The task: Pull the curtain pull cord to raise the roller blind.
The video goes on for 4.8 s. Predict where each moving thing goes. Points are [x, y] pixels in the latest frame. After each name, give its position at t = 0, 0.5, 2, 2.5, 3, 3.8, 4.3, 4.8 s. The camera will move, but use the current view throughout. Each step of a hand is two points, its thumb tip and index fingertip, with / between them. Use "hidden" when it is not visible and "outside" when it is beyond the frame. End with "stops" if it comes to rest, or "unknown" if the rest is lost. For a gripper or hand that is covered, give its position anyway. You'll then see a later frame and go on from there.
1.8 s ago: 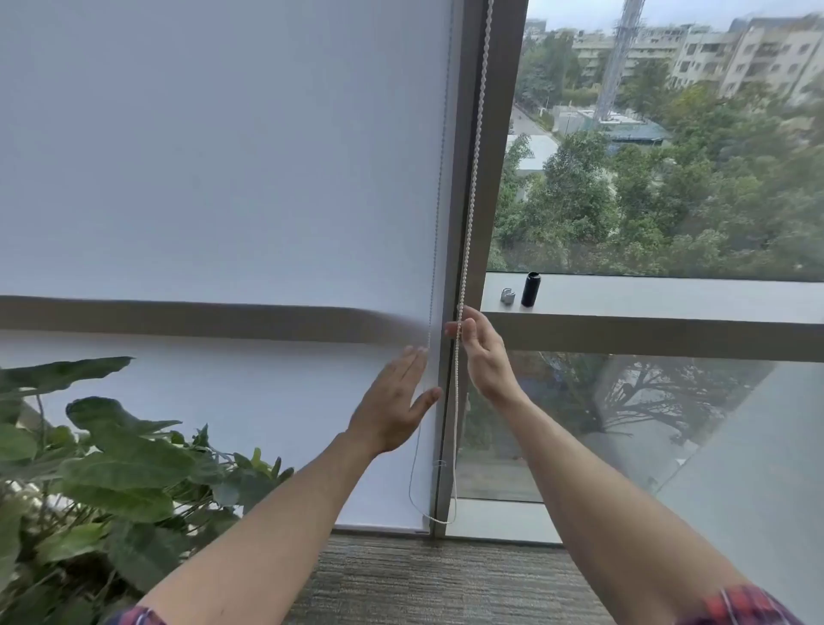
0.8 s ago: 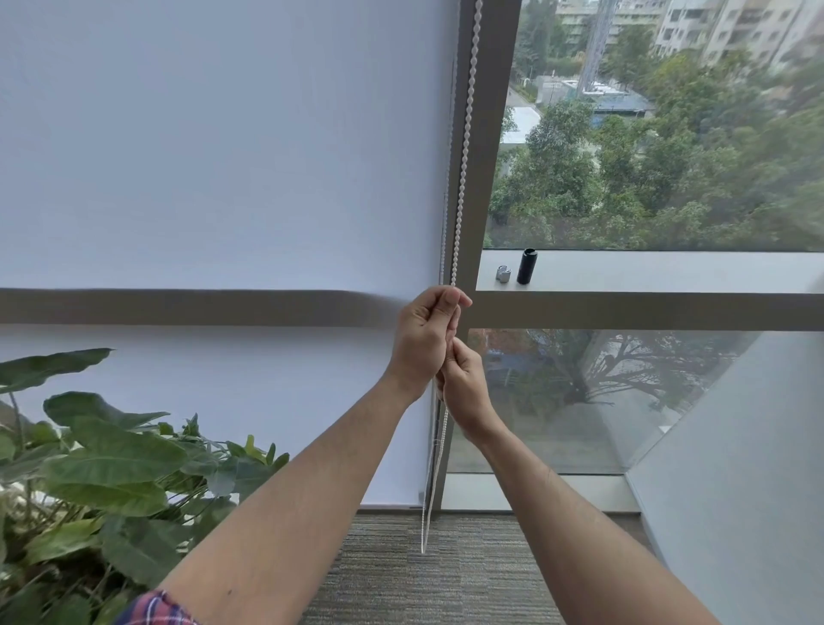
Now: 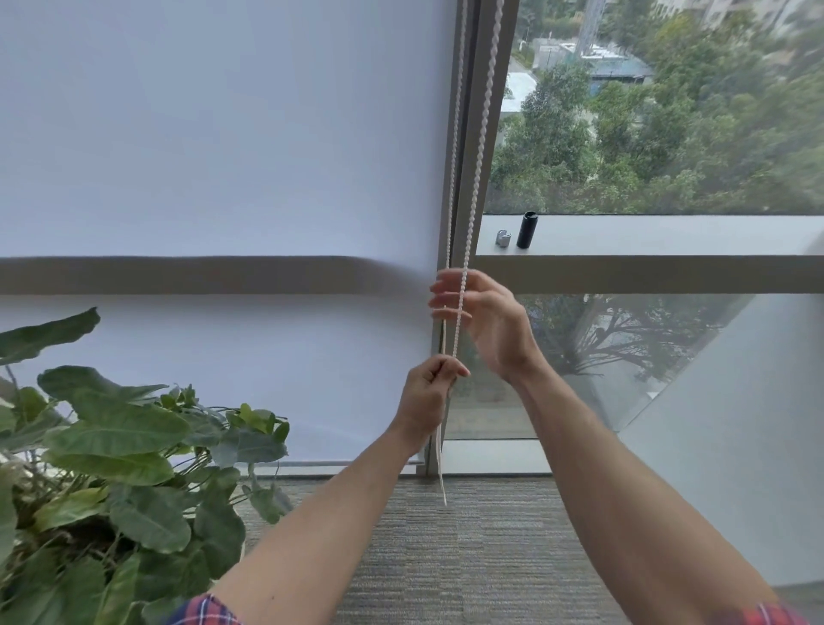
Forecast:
white beaded pull cord: [462, 290] [472, 243] [457, 287] [465, 239] [463, 283] [458, 254] [459, 271] [460, 264]
white roller blind: [221, 225] [221, 224] [225, 223] [228, 222] [228, 218] [230, 213] stops
left hand: [455, 364]/[468, 377] [455, 371]/[468, 387] [448, 309]/[460, 346] [448, 355]/[451, 391] [436, 371]/[461, 377] [453, 269]/[470, 300] [452, 327]/[467, 354] [446, 380]/[458, 404]
right hand: [463, 296]/[440, 281] [465, 253]/[458, 294] [489, 297]/[441, 309] [467, 246]/[444, 279] [460, 300]/[447, 335] [431, 370]/[423, 380] [475, 240]/[433, 249] [458, 276]/[441, 308]

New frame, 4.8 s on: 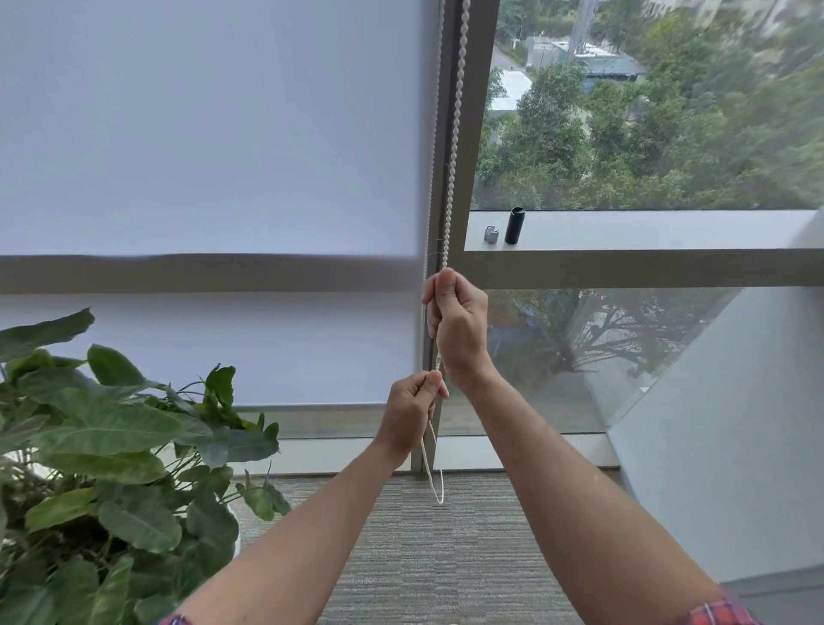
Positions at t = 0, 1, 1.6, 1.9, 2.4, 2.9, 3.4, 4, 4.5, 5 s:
white beaded pull cord: [445, 258] [438, 260] [439, 216] [450, 229] [440, 261] [449, 239] [448, 251] [452, 248] [441, 213] [440, 226]
white roller blind: [214, 202] [210, 192] [205, 186] [208, 185] [209, 174] [204, 152] [206, 151] [205, 145] [186, 112] [158, 75]
left hand: [434, 374]/[445, 397] [436, 277]/[449, 305] [427, 363]/[438, 381] [440, 366]/[452, 390] [402, 269]/[436, 274] [443, 254]/[457, 280] [437, 338]/[446, 358] [434, 360]/[455, 380] [431, 225]/[464, 236] [436, 258]/[452, 286]
right hand: [443, 269]/[426, 301] [425, 339]/[427, 368] [444, 230]/[411, 249] [449, 238]/[434, 270] [433, 309]/[424, 337] [430, 336]/[430, 362] [467, 248]/[427, 255] [447, 261]/[433, 291] [428, 317]/[424, 346] [479, 204]/[434, 209]

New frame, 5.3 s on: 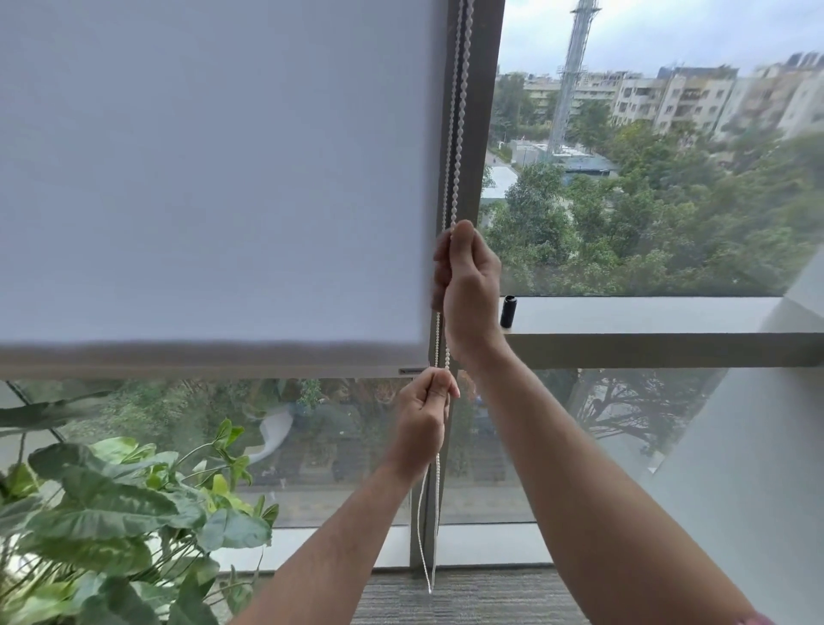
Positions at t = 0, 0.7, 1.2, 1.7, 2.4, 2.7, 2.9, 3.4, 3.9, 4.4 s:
white beaded pull cord: [447, 348] [449, 294] [453, 234] [442, 287] [459, 98] [446, 98] [441, 146] [433, 238] [452, 89] outside
white roller blind: [219, 188] [201, 150] [172, 122] [158, 75] outside outside outside outside outside outside
left hand: [445, 376]/[455, 398] [449, 193]/[484, 216] [451, 263]/[465, 287] [435, 316]/[449, 347] [453, 113]/[484, 151] [432, 117]/[465, 156] [439, 183]/[463, 208] [428, 285]/[446, 313] [398, 45]/[454, 76] outside
right hand: [462, 227]/[436, 256] [451, 303]/[438, 336] [489, 203]/[436, 218] [466, 139]/[442, 173] [440, 274]/[432, 303] [492, 219]/[426, 231] [475, 111]/[422, 133] [466, 16]/[427, 72] [442, 162]/[413, 195] [451, 188]/[423, 247]

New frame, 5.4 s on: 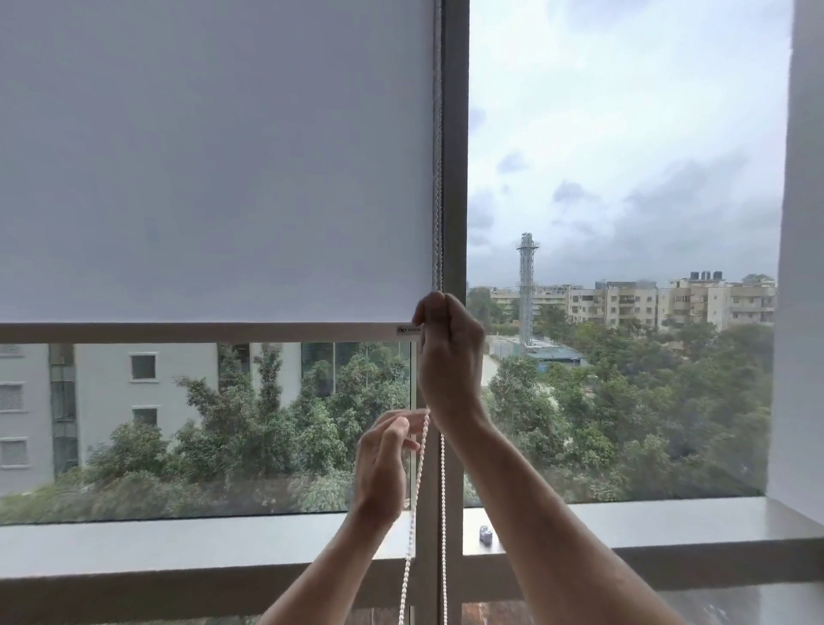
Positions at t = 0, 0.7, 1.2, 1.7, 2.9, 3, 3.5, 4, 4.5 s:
white beaded pull cord: [439, 283] [441, 218] [439, 276] [442, 305] [447, 199] [447, 201] [447, 222] [484, 110] [440, 244]
white roller blind: [215, 170] [197, 88] [203, 75] [197, 43] outside outside outside outside outside
left hand: [403, 414]/[438, 420] [439, 232]/[462, 258] [438, 306]/[467, 333] [438, 332]/[454, 363] [439, 224]/[468, 247] [442, 230]/[473, 251] [441, 261]/[472, 283] [397, 151]/[433, 179] [432, 85]/[475, 101]
right hand: [431, 307]/[414, 326] [432, 396]/[415, 431] [468, 246]/[434, 272] [455, 180]/[430, 199] [496, 225]/[442, 257] [489, 183]/[447, 212] [456, 94]/[426, 109] [484, 155]/[463, 169] [437, 285]/[424, 314]

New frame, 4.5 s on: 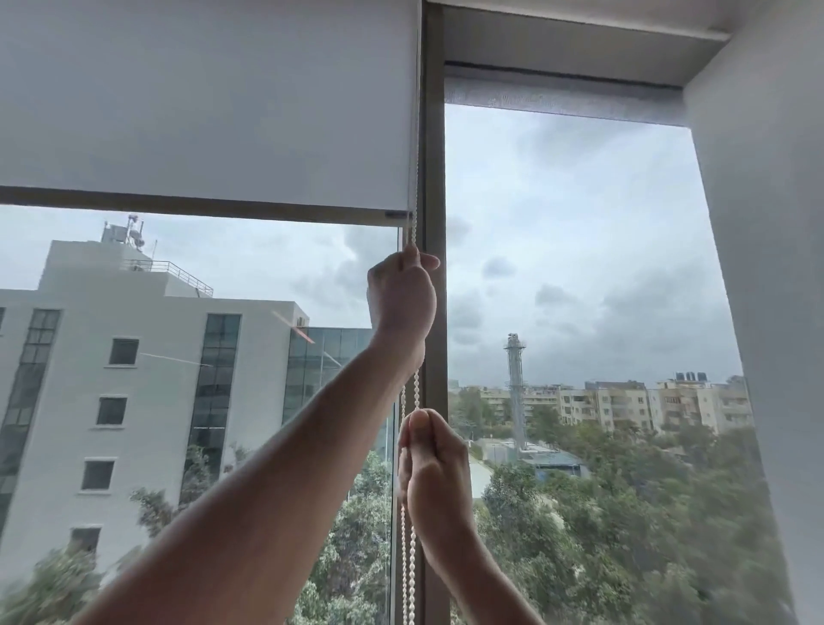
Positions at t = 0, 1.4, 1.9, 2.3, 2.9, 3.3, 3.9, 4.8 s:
white beaded pull cord: [416, 384] [434, 253] [433, 297] [426, 213] [420, 266] [443, 214] [437, 184] [419, 173]
white roller blind: [209, 108] [234, 75] [204, 12] outside outside outside outside outside
left hand: [408, 251]/[444, 266] [388, 229]/[415, 260] [433, 186]/[451, 217] [427, 230]/[454, 265] [421, 291]/[444, 349] [385, 196]/[411, 241] [438, 222]/[466, 229] [412, 329]/[430, 348]
right hand: [414, 422]/[399, 454] [438, 265]/[413, 300] [443, 297]/[418, 339] [452, 164]/[438, 203] [429, 166]/[400, 169] [448, 242]/[423, 265] [479, 251]/[445, 306] [415, 205]/[386, 191]

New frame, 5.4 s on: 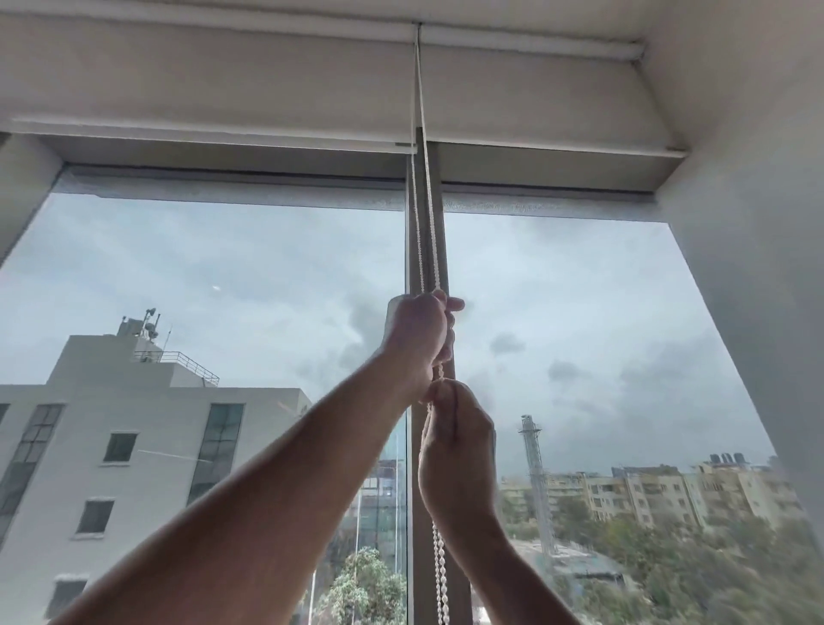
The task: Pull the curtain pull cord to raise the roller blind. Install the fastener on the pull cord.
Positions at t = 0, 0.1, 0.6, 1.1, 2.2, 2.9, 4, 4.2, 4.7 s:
white beaded pull cord: [436, 281] [439, 281] [436, 323] [441, 274] [453, 552] outside outside outside outside
left hand: [439, 298]/[461, 309] [437, 305]/[462, 309] [438, 348]/[470, 364] [442, 414]/[467, 443] outside outside outside outside outside
right hand: [449, 386]/[420, 407] [447, 384]/[429, 419] [461, 287]/[435, 303] [447, 319]/[419, 299] [442, 595]/[434, 579] outside outside outside outside

